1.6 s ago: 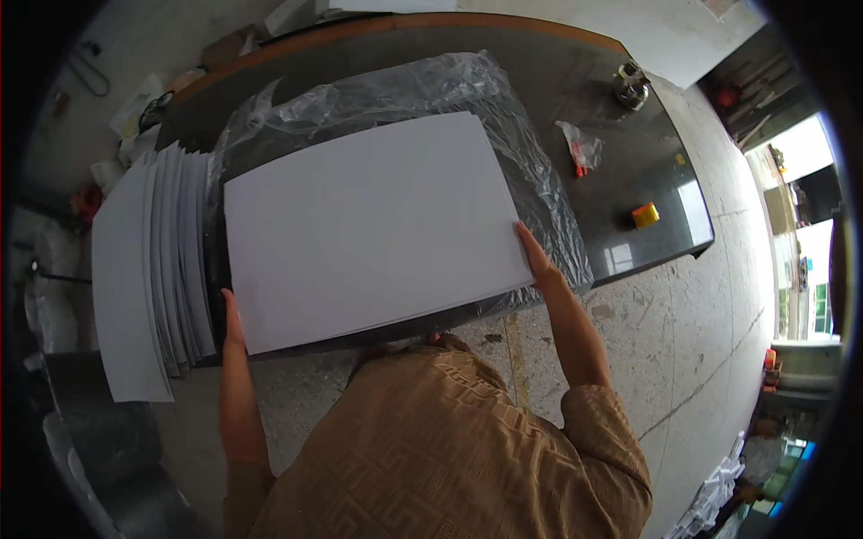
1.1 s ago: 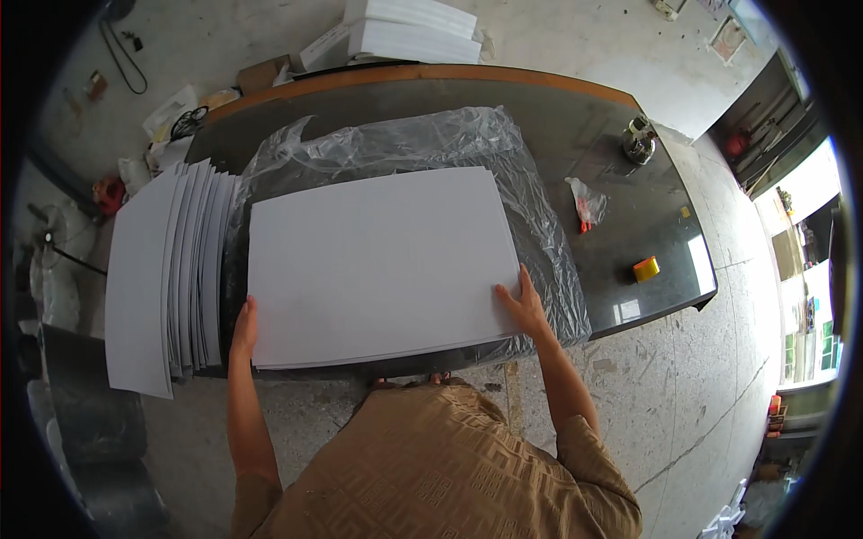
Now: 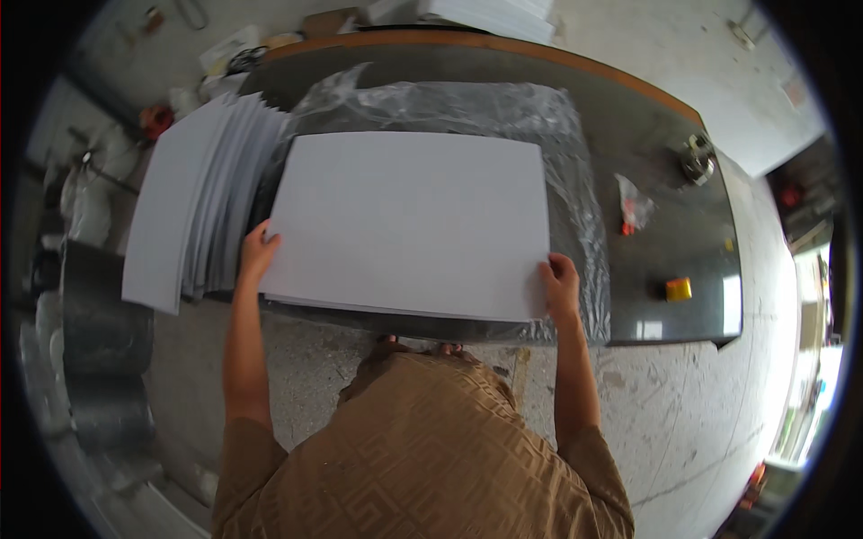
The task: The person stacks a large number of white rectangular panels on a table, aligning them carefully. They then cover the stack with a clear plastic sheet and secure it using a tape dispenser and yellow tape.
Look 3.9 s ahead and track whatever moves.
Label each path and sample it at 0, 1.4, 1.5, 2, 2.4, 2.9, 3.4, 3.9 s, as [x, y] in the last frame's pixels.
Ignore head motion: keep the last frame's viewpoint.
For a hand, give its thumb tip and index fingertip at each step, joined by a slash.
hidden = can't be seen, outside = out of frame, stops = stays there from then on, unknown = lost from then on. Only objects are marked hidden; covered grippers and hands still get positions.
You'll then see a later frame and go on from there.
stack of white panels: [411, 222] [344, 233] stops
stack of white panels: [175, 199] [173, 212] [171, 210] [156, 207] [152, 241] [164, 259] [158, 257] [183, 176]
left hand: [278, 237]/[270, 219] [181, 260]/[192, 272] [180, 260]/[191, 271] [150, 255]/[167, 260] [149, 338]/[165, 329] [147, 363]/[164, 351] [156, 364]/[166, 354] [105, 320]/[113, 307]
right hand: [542, 264]/[549, 256] [357, 218]/[358, 200] [349, 220]/[349, 202] [232, 196]/[255, 205] [232, 187]/[259, 203] [202, 148]/[228, 151] [177, 165]/[197, 168] [219, 65]/[272, 26]

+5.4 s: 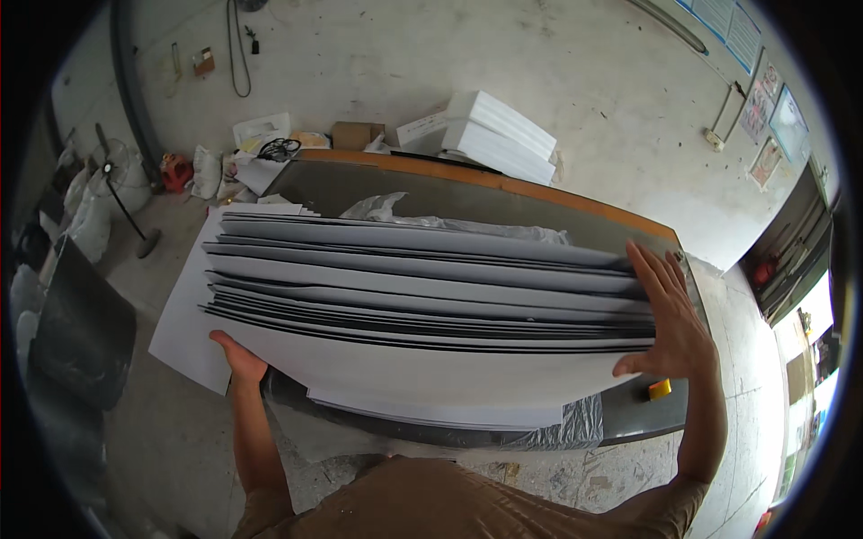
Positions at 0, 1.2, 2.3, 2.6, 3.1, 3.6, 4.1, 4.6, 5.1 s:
stack of white panels: [425, 317] [413, 324] [470, 320] [409, 329] [428, 325] [449, 331] [418, 332] [414, 340] [468, 341]
left hand: [208, 333]/[240, 296] [292, 384]/[277, 235] [184, 361]/[222, 310] [229, 370]/[256, 323] [282, 397]/[285, 352] [275, 375]/[264, 344] [317, 252]/[333, 263] [324, 278]/[311, 300] [276, 314]/[293, 335]
right hand: [605, 379]/[641, 242] [609, 396]/[623, 263] [689, 349]/[653, 318] [681, 358]/[651, 334] [659, 372]/[642, 351] [588, 389]/[599, 369] [588, 303]/[575, 312] [572, 323]/[574, 325] [605, 364]/[581, 372]

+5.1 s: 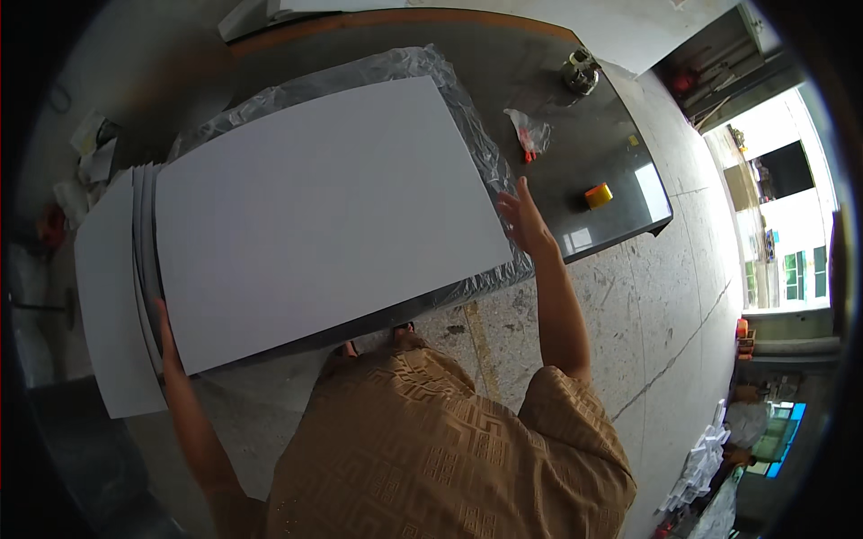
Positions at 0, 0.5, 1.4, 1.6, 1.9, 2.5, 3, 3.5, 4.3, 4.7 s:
stack of white panels: [324, 216] [282, 236] [308, 336] stops
stack of white panels: [111, 290] [111, 290] [118, 308] [121, 305] [113, 307] [95, 308] [112, 300] [84, 312] [203, 96] [220, 129]
left hand: [149, 302]/[182, 303] [157, 297]/[199, 284] [153, 354]/[151, 381] [140, 351]/[155, 360] [134, 356]/[154, 363] [96, 356]/[117, 355] [113, 371]/[124, 361] [113, 409]/[114, 386] [100, 338]/[89, 288] [115, 344]/[97, 286]
right hand: [523, 181]/[497, 194] [499, 188]/[462, 192] [223, 167]/[232, 137] [169, 258]/[171, 222] [163, 278]/[161, 250] [117, 244]/[148, 254] [123, 253]/[140, 256] [89, 281]/[109, 264] [271, 297]/[242, 256] [437, 279]/[496, 203]

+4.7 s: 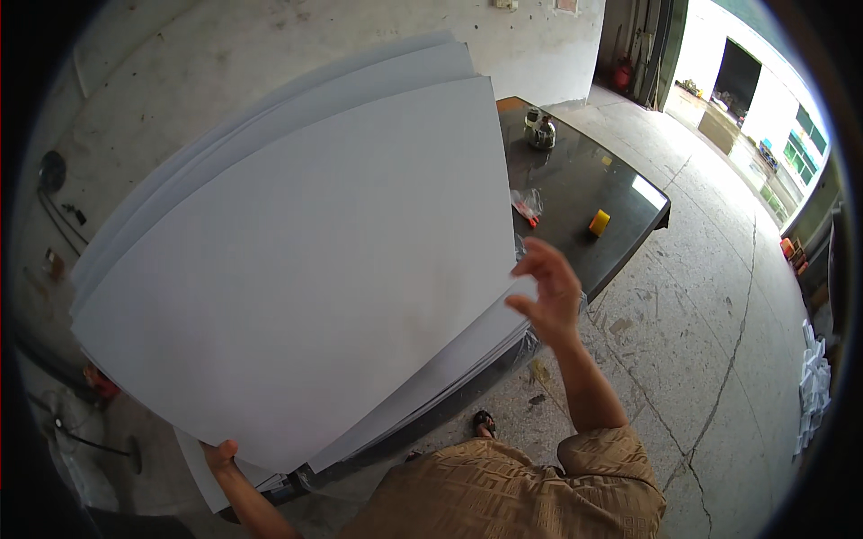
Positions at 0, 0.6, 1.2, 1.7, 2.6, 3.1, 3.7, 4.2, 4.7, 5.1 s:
stack of white panels: [303, 263] [365, 306] [338, 282] [308, 307] [308, 302] [296, 311] [284, 349] [325, 307] [329, 296] [372, 285]
left hand: [232, 438]/[206, 394] [225, 510]/[201, 464] [197, 441]/[183, 400] [158, 452]/[159, 393] [210, 427]/[104, 314] [199, 448]/[88, 327] [145, 493]/[135, 420] [188, 474]/[184, 406] [204, 460]/[199, 410] [219, 471]/[207, 428]
right hand: [508, 307]/[525, 250] [566, 207]/[521, 183] [574, 153]/outside [530, 175]/[458, 79] [559, 173]/[468, 73] [570, 148]/[491, 75] [622, 83]/[499, 49] [588, 143]/[546, 134] [615, 165]/[561, 144] [577, 192]/[523, 182]

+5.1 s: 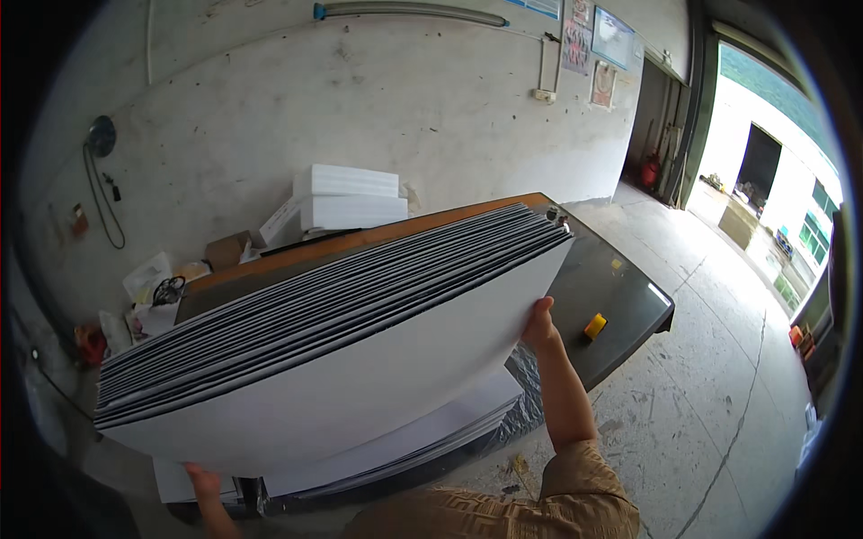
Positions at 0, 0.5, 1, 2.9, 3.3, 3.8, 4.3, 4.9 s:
stack of white panels: [351, 357] [334, 353] [331, 347] [330, 375] stops
stack of white panels: [175, 482] [175, 482] [175, 482] [175, 482] [169, 439] [134, 435] [132, 429] [135, 439]
left hand: [181, 471]/[181, 433] [192, 467]/[189, 435] [187, 335]/[219, 336] [254, 502]/[258, 490] [199, 493]/[210, 496] [178, 469]/[190, 470] [156, 454]/[163, 457] [183, 473]/[190, 472]
right hand: [549, 300]/[503, 286] [519, 330]/[494, 311] [490, 240]/[480, 255] [565, 379]/[545, 386] [452, 508]/[449, 505] [413, 525]/[415, 520] [354, 518]/[359, 514] [352, 519]/[358, 511]

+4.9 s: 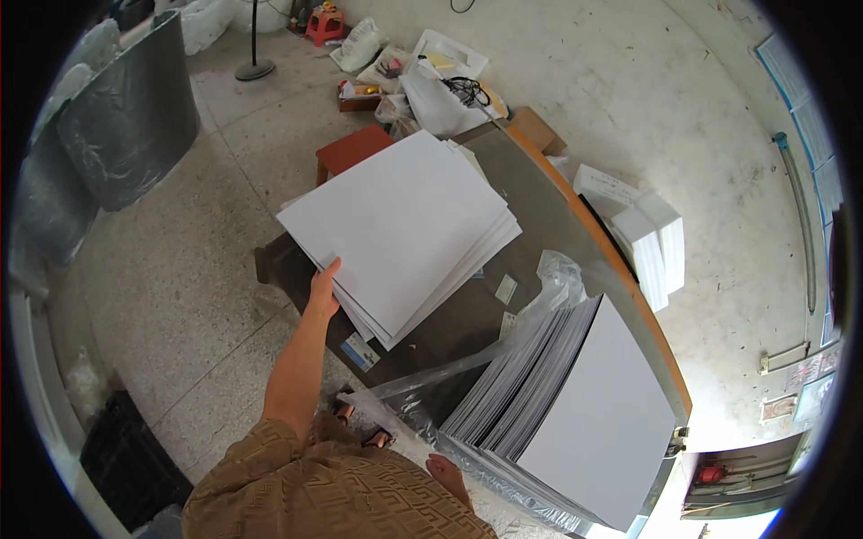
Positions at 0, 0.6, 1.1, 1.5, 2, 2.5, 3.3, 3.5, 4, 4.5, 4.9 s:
stack of white panels: [398, 232] [449, 230] [392, 270] [347, 287] [294, 279] [346, 312] [340, 332] [347, 323] [335, 305] [449, 269] [340, 289]
left hand: [340, 258]/[340, 256] [338, 260]/[332, 243] [221, 332]/[204, 292] [205, 365]/[196, 311] [219, 375]/[205, 327] [234, 372]/[203, 342] [227, 353]/[201, 323] [226, 344]/[198, 316] [225, 347]/[198, 320] [216, 341]/[190, 316] [230, 357]/[207, 330]
right hand: [427, 461]/[432, 456] [399, 401]/[405, 387] [481, 315]/[505, 298] [559, 268]/[528, 238] [558, 255]/[518, 228] [549, 258]/[526, 232] [549, 172]/[550, 160] [572, 186]/[579, 196] [545, 154]/[552, 160] [117, 274]/[120, 252] [582, 207]/[571, 196]

